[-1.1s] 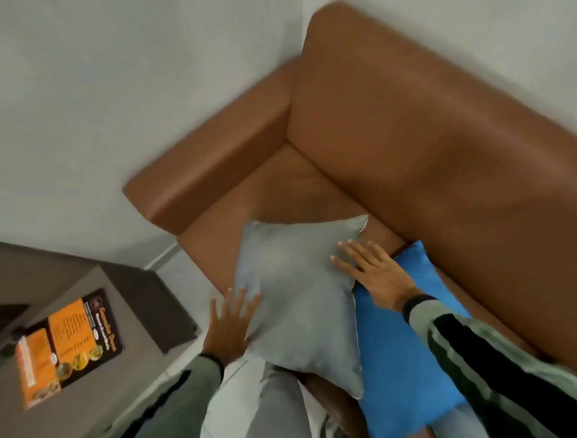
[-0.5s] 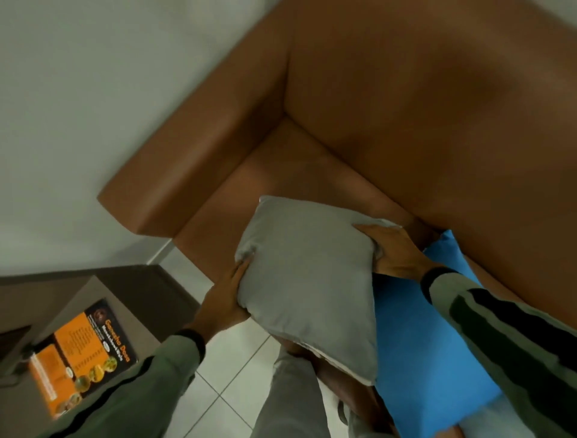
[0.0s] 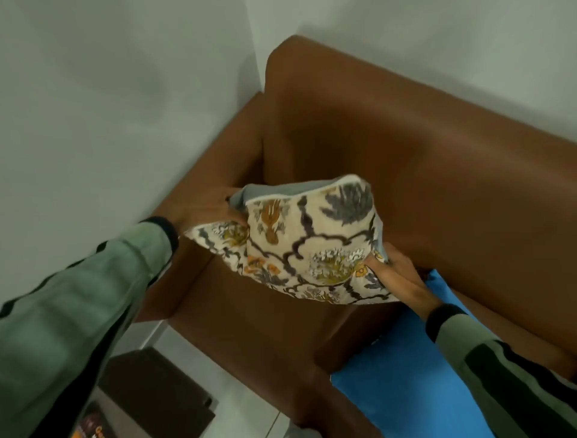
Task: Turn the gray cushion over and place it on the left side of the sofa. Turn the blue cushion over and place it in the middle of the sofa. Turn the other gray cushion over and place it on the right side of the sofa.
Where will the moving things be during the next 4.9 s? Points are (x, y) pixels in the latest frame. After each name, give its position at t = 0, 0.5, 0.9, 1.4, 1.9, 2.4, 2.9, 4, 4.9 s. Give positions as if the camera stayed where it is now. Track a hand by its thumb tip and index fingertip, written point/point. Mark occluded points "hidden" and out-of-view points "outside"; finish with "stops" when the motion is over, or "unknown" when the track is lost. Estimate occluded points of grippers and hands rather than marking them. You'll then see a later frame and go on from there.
gray cushion with cream floral face: (302, 242) (330, 235) (342, 202) (327, 208) stops
blue cushion with fan-patterned face: (417, 375) (417, 375) (417, 375) (417, 375) (417, 375) (448, 390) (523, 341) (517, 318) (517, 318)
right hand: (360, 249)/(360, 250) (344, 266)/(369, 240) (369, 217)/(391, 208) (418, 255)/(447, 235) outside/(521, 389) (510, 434)/(514, 372) outside outside outside

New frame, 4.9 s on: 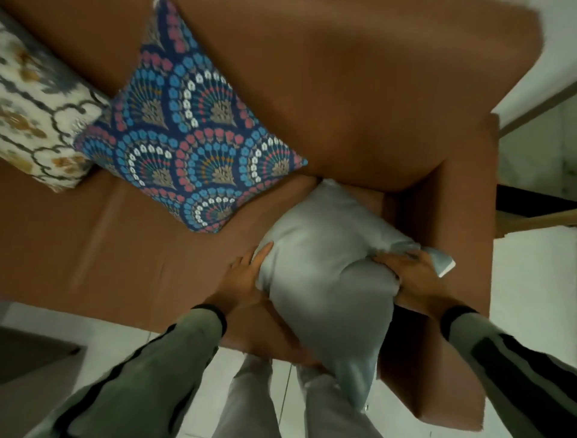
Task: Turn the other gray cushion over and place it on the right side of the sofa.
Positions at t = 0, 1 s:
gray cushion with cream floral face: (334, 275) (353, 204)
left hand: (277, 292)/(270, 241) (305, 231)/(284, 192)
right hand: (385, 294)/(375, 262) (368, 211)/(388, 172)

